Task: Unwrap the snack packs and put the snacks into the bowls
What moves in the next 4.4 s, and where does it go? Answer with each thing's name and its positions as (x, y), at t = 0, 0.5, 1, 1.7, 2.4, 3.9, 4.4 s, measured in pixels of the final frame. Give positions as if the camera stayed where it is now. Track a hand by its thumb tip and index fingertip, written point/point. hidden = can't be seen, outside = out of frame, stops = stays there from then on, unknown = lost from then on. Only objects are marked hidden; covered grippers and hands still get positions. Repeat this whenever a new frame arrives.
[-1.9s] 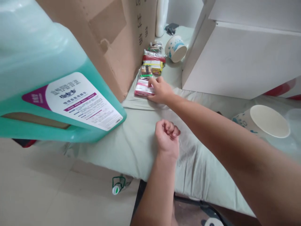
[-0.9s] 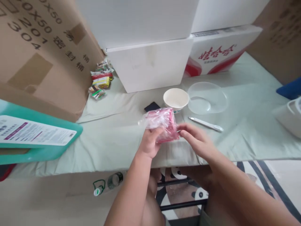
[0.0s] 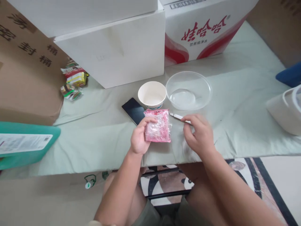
pink snack packets: (158, 126) (150, 119) (132, 114) (160, 127) (150, 129) (162, 138) (182, 123)
clear plastic wrap: (158, 127) (149, 119) (128, 118) (155, 130) (149, 144) hidden (92, 129)
white utility knife: (182, 119) (175, 123) (161, 132) (189, 120) stops
left hand: (148, 124)/(154, 123) (147, 124)/(138, 113) (129, 123)/(114, 114) (154, 129)/(145, 115) (141, 121)/(140, 118) unknown
right hand: (185, 124)/(178, 122) (175, 129)/(171, 130) (160, 136)/(161, 143) (166, 132)/(166, 131) (167, 135)/(166, 123) (165, 130)/(151, 129) (173, 125)/(176, 117)

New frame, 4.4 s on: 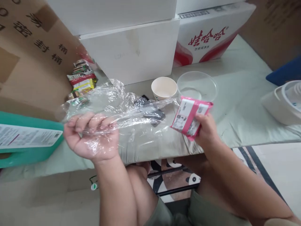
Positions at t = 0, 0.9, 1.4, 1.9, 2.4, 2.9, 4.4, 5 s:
pink snack packets: (191, 117) (193, 88) stops
clear plastic wrap: (120, 116) (135, 123) (154, 136) (167, 146) (173, 145) (171, 149) (179, 152) (173, 141)
left hand: (54, 121)/(72, 128) (105, 121)/(104, 127) (129, 129)/(126, 131) unknown
right hand: (192, 112)/(192, 107) (162, 157)/(161, 141) (172, 150)/(170, 150) (201, 166)/(204, 168) (214, 168)/(216, 171) (209, 166)/(212, 169) unknown

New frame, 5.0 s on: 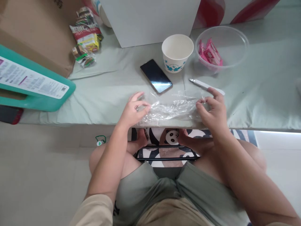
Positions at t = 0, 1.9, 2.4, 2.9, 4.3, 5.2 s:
clear plastic wrap: (173, 109) (165, 127) (175, 103) (177, 83) (177, 109) (176, 110)
left hand: (149, 107)/(148, 107) (135, 139)/(144, 131) (143, 94)/(143, 85) (181, 117)/(169, 97) (163, 97)/(164, 102) (167, 99)/(164, 101)
right hand: (195, 103)/(196, 105) (189, 121)/(185, 99) (183, 102)/(181, 108) (178, 103)/(176, 104) (196, 96)/(198, 87) (187, 101)/(182, 102)

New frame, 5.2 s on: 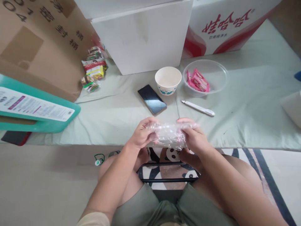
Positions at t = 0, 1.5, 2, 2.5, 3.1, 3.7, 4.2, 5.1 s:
clear plastic wrap: (169, 134) (163, 78) hidden hidden hidden hidden hidden hidden
white utility knife: (198, 108) (198, 108) (198, 108) (196, 108) (192, 107) (164, 120) (162, 123) (193, 118)
green-edged snack packets: (90, 84) (90, 84) (90, 84) (97, 92) (145, 119) (153, 116) (153, 116) (152, 113)
clear plastic wrap: (90, 84) (90, 84) (90, 84) (97, 93) (145, 119) (153, 116) (153, 116) (152, 113)
left hand: (160, 126)/(159, 125) (135, 111)/(136, 113) (105, 108)/(106, 110) (93, 114)/(92, 118) (140, 110)/(142, 110) (155, 123)/(150, 107) (155, 123)/(151, 109) (150, 121)/(150, 117)
right hand: (179, 126)/(176, 126) (169, 79)/(170, 79) (90, 90)/(83, 81) (89, 102)/(90, 97) (178, 111)/(178, 107) (166, 125)/(164, 129) (167, 127)/(163, 129) (173, 121)/(170, 118)

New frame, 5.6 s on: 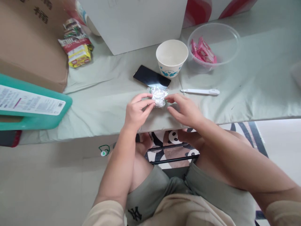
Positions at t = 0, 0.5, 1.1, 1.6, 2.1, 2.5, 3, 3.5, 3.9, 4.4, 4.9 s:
green-edged snack packets: (159, 96) (158, 99) (152, 105) (145, 106) (165, 102) (165, 100) (154, 99) (156, 105) (151, 108) stops
clear plastic wrap: (159, 96) (156, 98) (148, 105) (154, 105) (159, 106) (156, 106) (155, 100) (162, 106) (155, 116) (152, 119) (151, 120)
left hand: (154, 103)/(156, 104) (149, 95)/(148, 98) (135, 88)/(134, 99) (127, 95)/(121, 91) (124, 104)/(124, 101) (148, 106)/(149, 111) (134, 97)/(136, 100) (155, 111)/(154, 103) (138, 106)/(136, 96) (141, 111)/(141, 107) (142, 115)/(140, 107)
right hand: (169, 108)/(164, 101) (168, 109)/(164, 100) (167, 107)/(167, 109) (181, 100)/(183, 94) (189, 95)/(183, 93) (179, 101)/(175, 91) (184, 100)/(178, 105) (170, 120)/(169, 115) (156, 137)/(157, 138) (161, 136)/(162, 138) (162, 134)/(164, 135)

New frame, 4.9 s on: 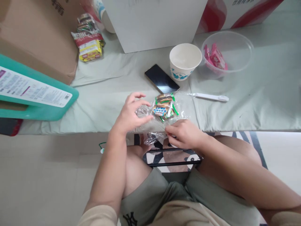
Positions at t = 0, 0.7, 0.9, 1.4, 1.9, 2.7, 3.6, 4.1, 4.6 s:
green-edged snack packets: (165, 107) (165, 107) (161, 108) (169, 103) (184, 94) (232, 45) stops
clear plastic wrap: (159, 121) (152, 118) (152, 119) (146, 113) (145, 113) (141, 117) (158, 108) (159, 112) (164, 111)
left hand: (149, 115)/(149, 106) (134, 95)/(134, 100) (143, 112)/(140, 117) (148, 98)/(145, 108) (126, 95)/(120, 109) (118, 105)/(126, 115) (137, 103)/(132, 104) (139, 107)/(135, 108) (143, 104)/(136, 107)
right hand: (169, 135)/(170, 137) (171, 123)/(170, 124) (172, 121)/(165, 109) (169, 118)/(168, 93) (189, 100)/(181, 93) (174, 114)/(176, 94) (188, 91)/(188, 91) (194, 88)/(196, 92) (205, 80)/(199, 90)

